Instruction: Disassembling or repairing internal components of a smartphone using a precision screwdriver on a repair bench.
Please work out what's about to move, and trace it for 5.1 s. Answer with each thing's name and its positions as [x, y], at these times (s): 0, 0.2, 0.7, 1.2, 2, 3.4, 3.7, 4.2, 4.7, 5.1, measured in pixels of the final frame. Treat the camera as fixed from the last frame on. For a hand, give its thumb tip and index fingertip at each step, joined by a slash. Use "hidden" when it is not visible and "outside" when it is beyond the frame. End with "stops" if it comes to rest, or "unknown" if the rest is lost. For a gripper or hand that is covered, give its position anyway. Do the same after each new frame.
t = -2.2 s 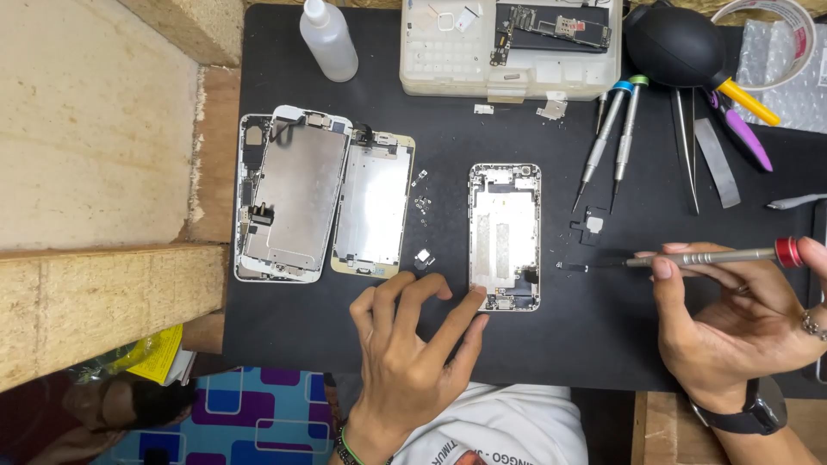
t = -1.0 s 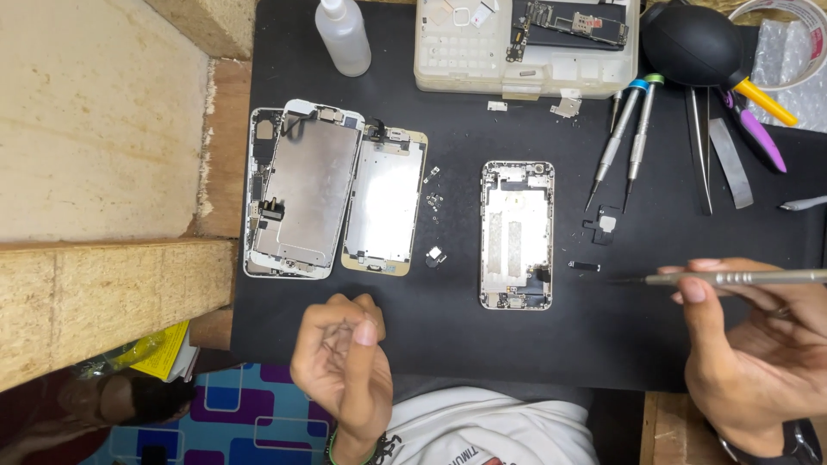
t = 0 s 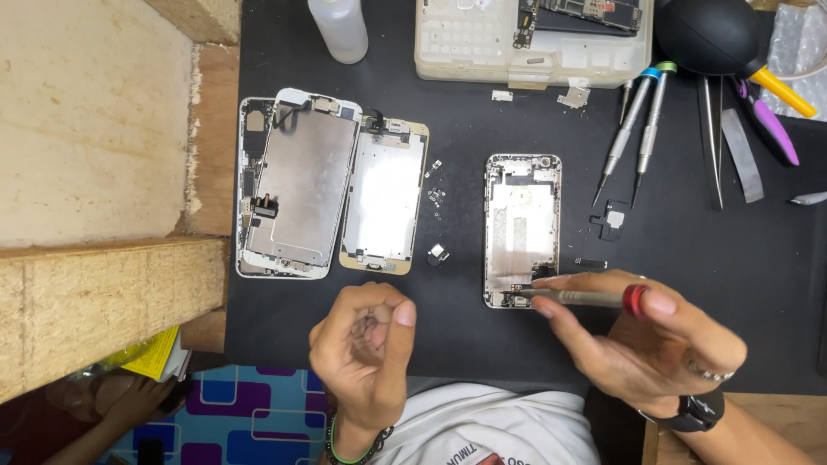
silver precision screwdriver with red cap: [575, 297] [560, 303] [554, 301] [538, 323] [542, 328] [546, 312] [553, 302] [581, 281] [587, 305] [588, 308]
left hand: [406, 306]/[406, 315] [412, 302]/[414, 313] [414, 301]/[416, 308] [417, 300]/[416, 309] [420, 299]/[420, 309] [430, 299]/[431, 307] [437, 303]/[446, 298] [440, 334]/[464, 310] [462, 374]/[493, 325] [468, 366]/[493, 321]
right hand: [534, 304]/[654, 296] [519, 310]/[622, 305] [521, 306]/[613, 307] [499, 329]/[566, 341] [509, 313]/[575, 347] [514, 311]/[604, 325] [517, 307]/[616, 305] [541, 296]/[659, 268] [547, 316]/[662, 299] [546, 321]/[666, 305]

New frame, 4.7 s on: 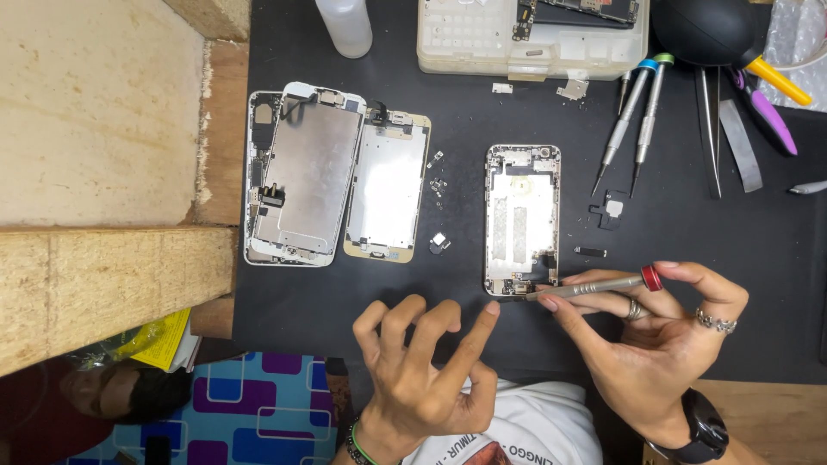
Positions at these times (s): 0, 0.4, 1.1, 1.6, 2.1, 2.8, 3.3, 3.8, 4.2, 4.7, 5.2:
silver precision screwdriver with red cap: [584, 288] [586, 292] [617, 279] [577, 269] [571, 265] [565, 279] [550, 296] [553, 297] [564, 287] [559, 291] [567, 273]
left hand: [462, 355]/[493, 307] [469, 349]/[493, 305] [464, 348]/[491, 301] [498, 303]/[479, 257] [487, 294]/[482, 264] [452, 298]/[485, 267] stops
right hand: [546, 301]/[657, 280] [545, 306]/[661, 285] [573, 284]/[684, 268] [538, 274]/[636, 256] [530, 273]/[638, 254] [531, 282]/[635, 274] [529, 303]/[600, 311] [524, 294]/[606, 306] [537, 287]/[623, 290] [520, 301]/[614, 298] [536, 279]/[641, 279]

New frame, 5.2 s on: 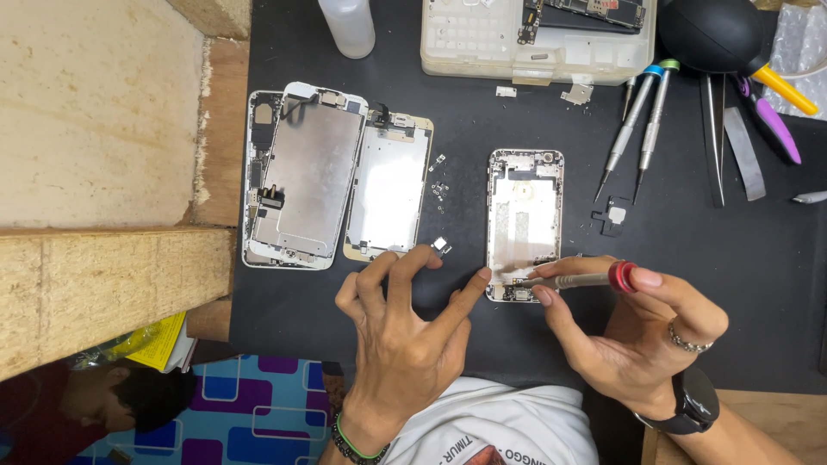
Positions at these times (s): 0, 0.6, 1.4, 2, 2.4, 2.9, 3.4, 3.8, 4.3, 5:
silver precision screwdriver with red cap: [569, 280] [602, 286] [598, 295] [600, 294] [589, 297] [582, 298] [561, 325] [557, 314] [564, 314] [574, 299]
left hand: [449, 301]/[486, 274] [444, 307]/[491, 289] [467, 341]/[506, 316] [449, 341]/[495, 294] [450, 332]/[487, 284] stops
right hand: [536, 286]/[644, 289] [563, 296]/[680, 274] [559, 300]/[689, 293] [570, 282]/[625, 284] [547, 287]/[601, 299] [542, 292]/[701, 312] [510, 329]/[589, 335] [525, 315]/[605, 327] [526, 329]/[629, 334] [538, 302]/[652, 310]

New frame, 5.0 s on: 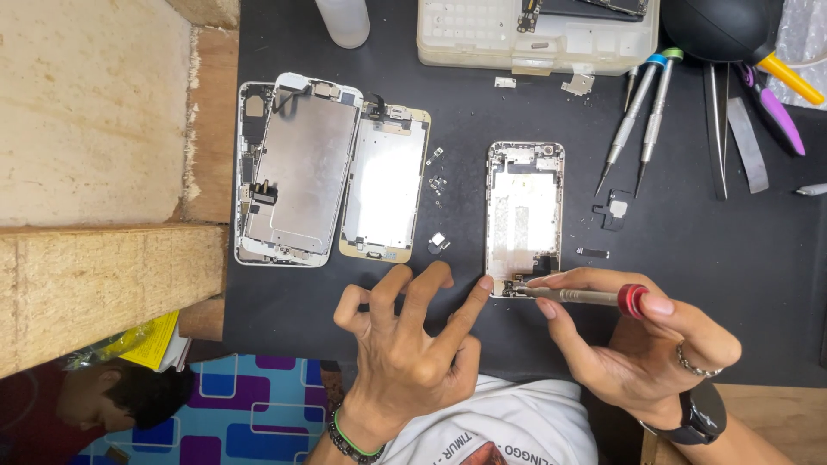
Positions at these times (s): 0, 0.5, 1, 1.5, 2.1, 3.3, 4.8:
silver precision screwdriver with red cap: [575, 296] [572, 295] [573, 300] [570, 310] [574, 300] [602, 283] [607, 285]
left hand: [449, 325]/[486, 280] [449, 325]/[486, 280] [446, 324]/[485, 281] [446, 323]/[486, 282] [444, 325]/[485, 280] [459, 349]/[503, 318] [461, 349]/[500, 315]
right hand: [538, 299]/[656, 307] [533, 297]/[652, 299] [537, 299]/[651, 304] [530, 309]/[643, 330] [533, 299]/[647, 303] [573, 299]/[680, 270] [575, 295]/[714, 294]

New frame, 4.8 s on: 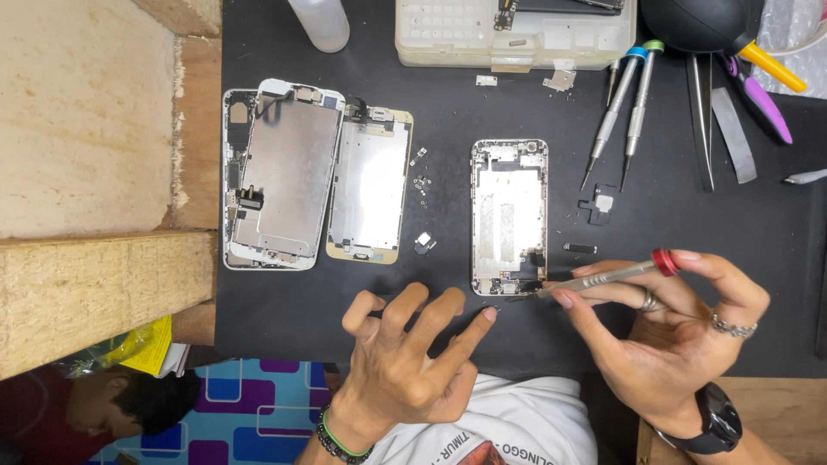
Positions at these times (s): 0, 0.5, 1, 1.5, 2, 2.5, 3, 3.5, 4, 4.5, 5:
silver precision screwdriver with red cap: [592, 280] [608, 289] [606, 287] [572, 314] [573, 318] [575, 322] [577, 323] [594, 298] [605, 285] [672, 262] [660, 259]
left hand: [449, 348]/[486, 312] [435, 319]/[467, 266] [435, 319]/[471, 272] [432, 319]/[470, 272] [432, 319]/[469, 274] [429, 316]/[476, 274] [433, 313]/[480, 274] [430, 314]/[475, 273] [429, 314]/[470, 270] [433, 336]/[479, 299] [556, 346]/[562, 294]
right hand: [562, 290]/[695, 287] [571, 272]/[665, 273] [569, 272]/[691, 284] [528, 303]/[606, 330] [541, 304]/[619, 339] [544, 311]/[625, 351] [540, 307]/[621, 350] [557, 296]/[667, 315] [571, 285]/[686, 291] [648, 266]/[772, 248] [636, 266]/[750, 242]

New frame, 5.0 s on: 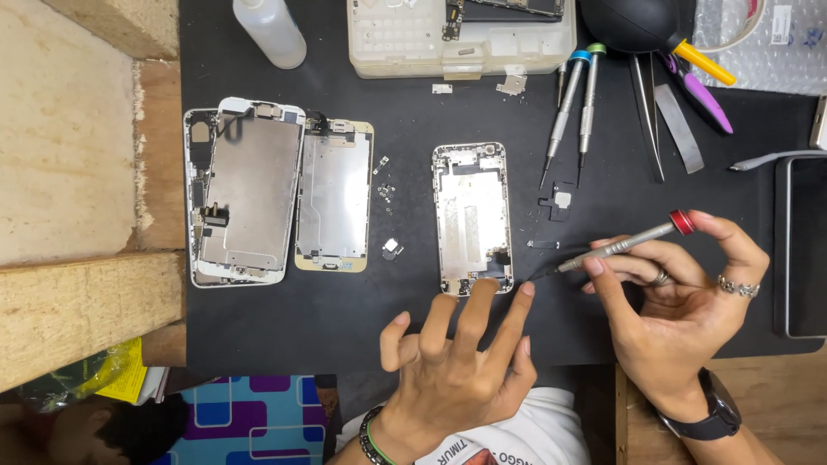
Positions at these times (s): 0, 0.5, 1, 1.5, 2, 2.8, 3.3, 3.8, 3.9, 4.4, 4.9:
silver precision screwdriver with red cap: [614, 249] [621, 250] [635, 248] [555, 283] [534, 285] [523, 289] [522, 304] [524, 302] [525, 294] [523, 298] [529, 286]
left hand: [521, 340]/[523, 289] [528, 337]/[521, 282] [527, 340]/[520, 291] [414, 305]/[419, 267] [359, 325]/[370, 297] [362, 318]/[375, 298] stops
right hand: [593, 258]/[692, 227] [603, 254]/[711, 228] [611, 248]/[728, 232] [526, 291]/[634, 283] [506, 294]/[606, 290] [505, 294]/[577, 284] [495, 309]/[581, 320] [482, 312]/[581, 323] [495, 298]/[584, 308] [504, 304]/[583, 315] [499, 293]/[591, 298]

